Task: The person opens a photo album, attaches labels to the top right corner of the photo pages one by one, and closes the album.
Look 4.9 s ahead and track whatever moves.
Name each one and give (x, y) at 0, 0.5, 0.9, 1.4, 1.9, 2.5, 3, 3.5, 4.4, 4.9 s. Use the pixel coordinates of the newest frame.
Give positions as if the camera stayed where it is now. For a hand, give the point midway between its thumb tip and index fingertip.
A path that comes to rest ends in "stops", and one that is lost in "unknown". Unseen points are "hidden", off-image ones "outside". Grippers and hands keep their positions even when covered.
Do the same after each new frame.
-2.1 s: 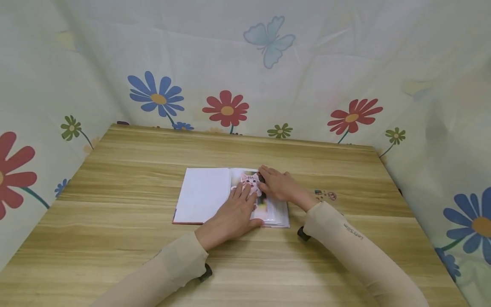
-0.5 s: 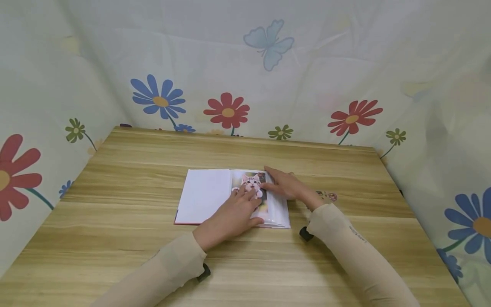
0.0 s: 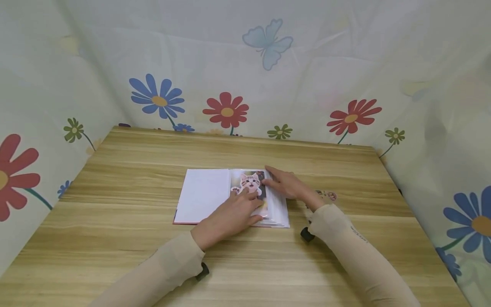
photo album page with kitten and runner photos: (249, 195) (248, 194) (247, 191) (241, 183) (229, 186) (212, 190) (208, 194) stops
left hand: (259, 208) (260, 206) (258, 202) (248, 194) (221, 185) (194, 190) (188, 199) (187, 205) (188, 203) (194, 195)

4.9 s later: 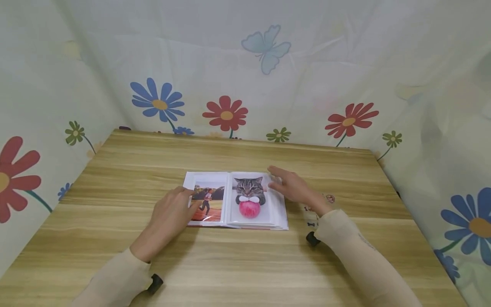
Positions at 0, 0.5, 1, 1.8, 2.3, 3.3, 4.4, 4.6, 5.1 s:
left hand: (193, 197) (211, 183) (235, 185) (282, 198) (304, 204) (306, 209) (305, 212) stops
right hand: (263, 175) (284, 172) (304, 178) (324, 194) (322, 194) (321, 195) (321, 197) (324, 196) (326, 196)

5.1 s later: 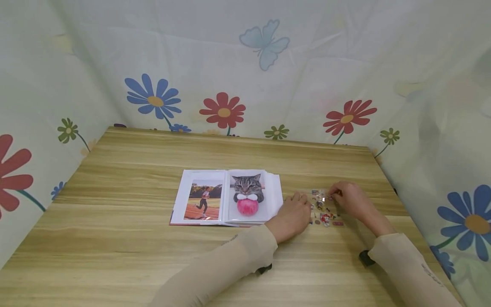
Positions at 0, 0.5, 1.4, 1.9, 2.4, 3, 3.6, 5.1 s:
small round cartoon sticker: (331, 194) (335, 195) (331, 202) (331, 201) (331, 193) (325, 182) (314, 179) (244, 173)
left hand: (303, 211) (303, 212) (303, 210) (305, 207) (292, 196) (251, 185) (217, 181) (195, 196)
right hand: (324, 194) (328, 192) (326, 198) (326, 197) (327, 190) (320, 178) (307, 174) (238, 171)

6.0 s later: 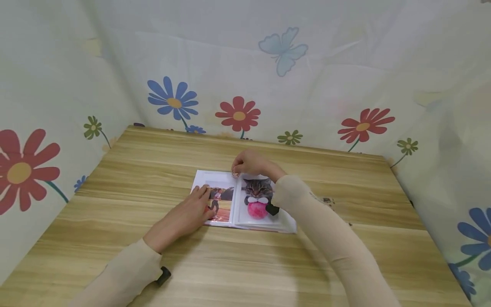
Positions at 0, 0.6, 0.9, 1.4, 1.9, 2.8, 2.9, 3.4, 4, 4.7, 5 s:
right hand: (229, 171) (226, 174) (226, 175) (225, 178) (228, 168) (225, 189) (225, 189) unknown

